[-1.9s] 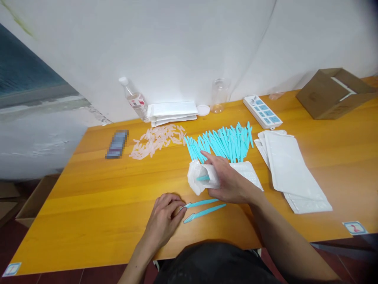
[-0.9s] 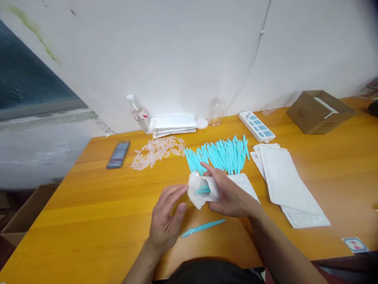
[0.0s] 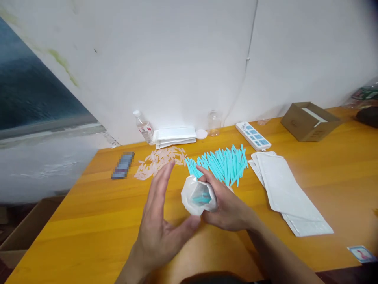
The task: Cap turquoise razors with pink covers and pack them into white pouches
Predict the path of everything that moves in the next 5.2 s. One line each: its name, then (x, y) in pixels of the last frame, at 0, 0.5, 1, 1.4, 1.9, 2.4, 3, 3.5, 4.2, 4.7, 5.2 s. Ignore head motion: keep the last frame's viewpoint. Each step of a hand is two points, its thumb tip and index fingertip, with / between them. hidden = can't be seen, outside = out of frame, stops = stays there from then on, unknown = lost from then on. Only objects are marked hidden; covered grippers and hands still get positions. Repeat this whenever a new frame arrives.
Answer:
white pouch: (202, 195) (181, 192) (172, 128) (173, 131) stops
turquoise razor: hidden hidden hidden hidden hidden (195, 180) (193, 193) (196, 238) (195, 204) (195, 200) (198, 193)
left hand: (198, 214)/(179, 171) (177, 189)/(161, 170) (156, 126)/(139, 122) (157, 157)/(156, 157) (196, 180)/(194, 178) (189, 195)/(192, 196) (176, 191)/(176, 190) (178, 183)/(181, 180) (182, 166)/(187, 165) (187, 170)/(188, 171) (178, 193)/(181, 197)
right hand: (204, 213)/(196, 167) (197, 215)/(195, 184) (182, 133)/(180, 127) (190, 137)/(190, 130) (206, 182)/(207, 180) (195, 185)/(197, 188) (202, 196)/(203, 200) (196, 231)/(200, 222) (200, 200)/(205, 207) (199, 195)/(205, 202) (203, 189)/(205, 197)

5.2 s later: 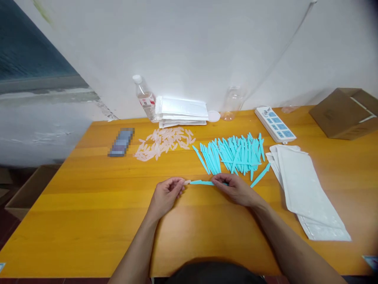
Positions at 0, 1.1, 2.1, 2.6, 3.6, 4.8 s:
turquoise razor: (205, 183) (209, 206) stops
turquoise razor: (201, 159) (199, 156) (207, 173) (203, 169) (208, 198) (208, 198)
turquoise razor: hidden hidden hidden hidden (210, 164) (202, 174)
pink razor cover: (187, 182) hidden (189, 209) stops
pink razor cover: hidden hidden (185, 169) (186, 171) (190, 202) (190, 202)
left hand: (183, 182)/(185, 185) (195, 205)/(199, 202) (184, 171)/(184, 171) (185, 175)/(184, 177) (193, 181)/(195, 183) (178, 170)/(179, 170)
right hand: (214, 181)/(213, 188) (201, 162)/(203, 164) (208, 175)/(206, 182) (207, 174)/(206, 181) (213, 163)/(215, 162) (211, 173)/(209, 180)

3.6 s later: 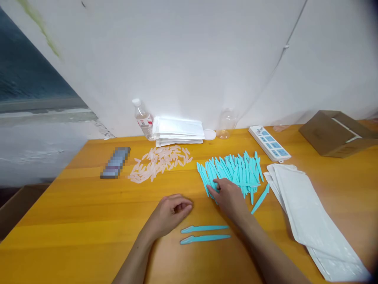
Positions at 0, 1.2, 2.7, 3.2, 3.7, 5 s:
turquoise razor: (209, 185) (201, 199) (206, 226) (206, 234) stops
turquoise razor: hidden hidden hidden hidden (235, 187) (203, 197)
pink razor cover: hidden (177, 195) hidden (188, 235) stops
left hand: (191, 207)/(194, 209) (175, 195)/(176, 194) (199, 233)/(204, 227) (192, 219)/(196, 211) (169, 189)/(172, 184) (179, 193)/(180, 188)
right hand: (212, 184)/(214, 183) (210, 198)/(208, 205) (215, 195)/(217, 201) (232, 181)/(238, 185) (231, 182)/(231, 186) (210, 197)/(214, 204)

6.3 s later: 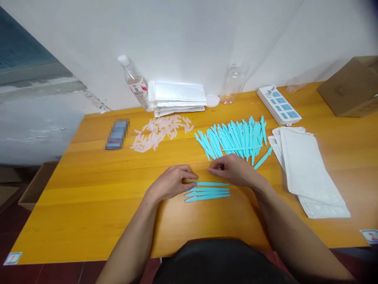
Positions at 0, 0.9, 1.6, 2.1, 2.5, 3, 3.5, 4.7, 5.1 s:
turquoise razor: hidden (203, 147) (201, 156) (202, 152) (201, 152) (201, 154) (205, 181) (208, 188) (208, 188)
turquoise razor: hidden hidden hidden hidden hidden hidden hidden (213, 154) (200, 159)
pink razor cover: (191, 184) (191, 194) stops
pink razor cover: hidden hidden (171, 153) (177, 155) (180, 155) (183, 156) (190, 182) (191, 189) (191, 189)
left hand: (195, 185)/(199, 183) (172, 141)/(173, 137) (173, 153)/(173, 153) (175, 155)/(177, 150) (177, 156)/(178, 159) (179, 158)/(178, 162) (186, 181)/(184, 184) (185, 169)/(188, 165) (155, 150)/(153, 150)
right hand: (211, 169)/(215, 175) (214, 151)/(213, 154) (209, 153)/(209, 157) (214, 149)/(213, 153) (214, 149)/(212, 153) (214, 151)/(212, 154) (215, 178)/(225, 186) (217, 149)/(216, 153) (208, 162)/(208, 165)

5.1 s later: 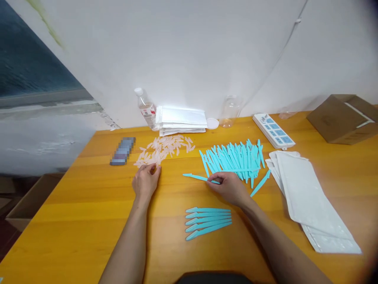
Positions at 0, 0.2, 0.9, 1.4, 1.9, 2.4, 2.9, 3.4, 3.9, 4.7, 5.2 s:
turquoise razor: (201, 178) (202, 177) (202, 175) (204, 172) (219, 160) (203, 174) (203, 174) (204, 173) (207, 182) (207, 208) (207, 208)
pink razor cover: hidden (158, 166) (176, 172) (233, 207) (203, 186) (178, 169) (182, 171) (182, 171) (193, 184) (191, 208) (191, 208)
left hand: (158, 167)/(156, 166) (158, 168)/(157, 169) (174, 174)/(177, 174) (196, 189)/(194, 189) (240, 207)/(238, 211) (176, 168)/(172, 168) (178, 170)/(175, 170) (179, 171)/(176, 171) (192, 185)/(190, 185) (196, 199)/(200, 196) (165, 171)/(170, 164)
right hand: (209, 182)/(209, 184) (209, 178)/(206, 175) (210, 175)/(208, 174) (212, 172)/(211, 171) (227, 161)/(225, 159) (214, 175)/(212, 173) (214, 174)/(212, 173) (215, 173)/(213, 172) (212, 183)/(210, 181) (211, 174)/(212, 172) (207, 178)/(209, 177)

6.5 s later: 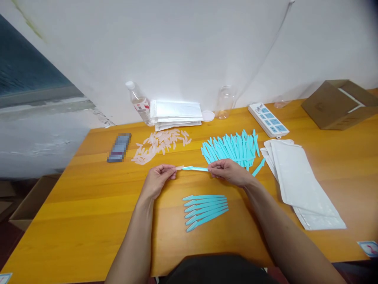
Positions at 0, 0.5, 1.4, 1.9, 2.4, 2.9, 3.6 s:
turquoise razor: (201, 169) (204, 191) stops
pink razor cover: (180, 168) (190, 191) (188, 197) stops
left hand: (177, 170)/(175, 169) (189, 191)/(186, 193) (192, 212)/(194, 181) (195, 218)/(197, 178) (198, 221)/(202, 183) (203, 228)/(209, 199) (165, 152)/(169, 148)

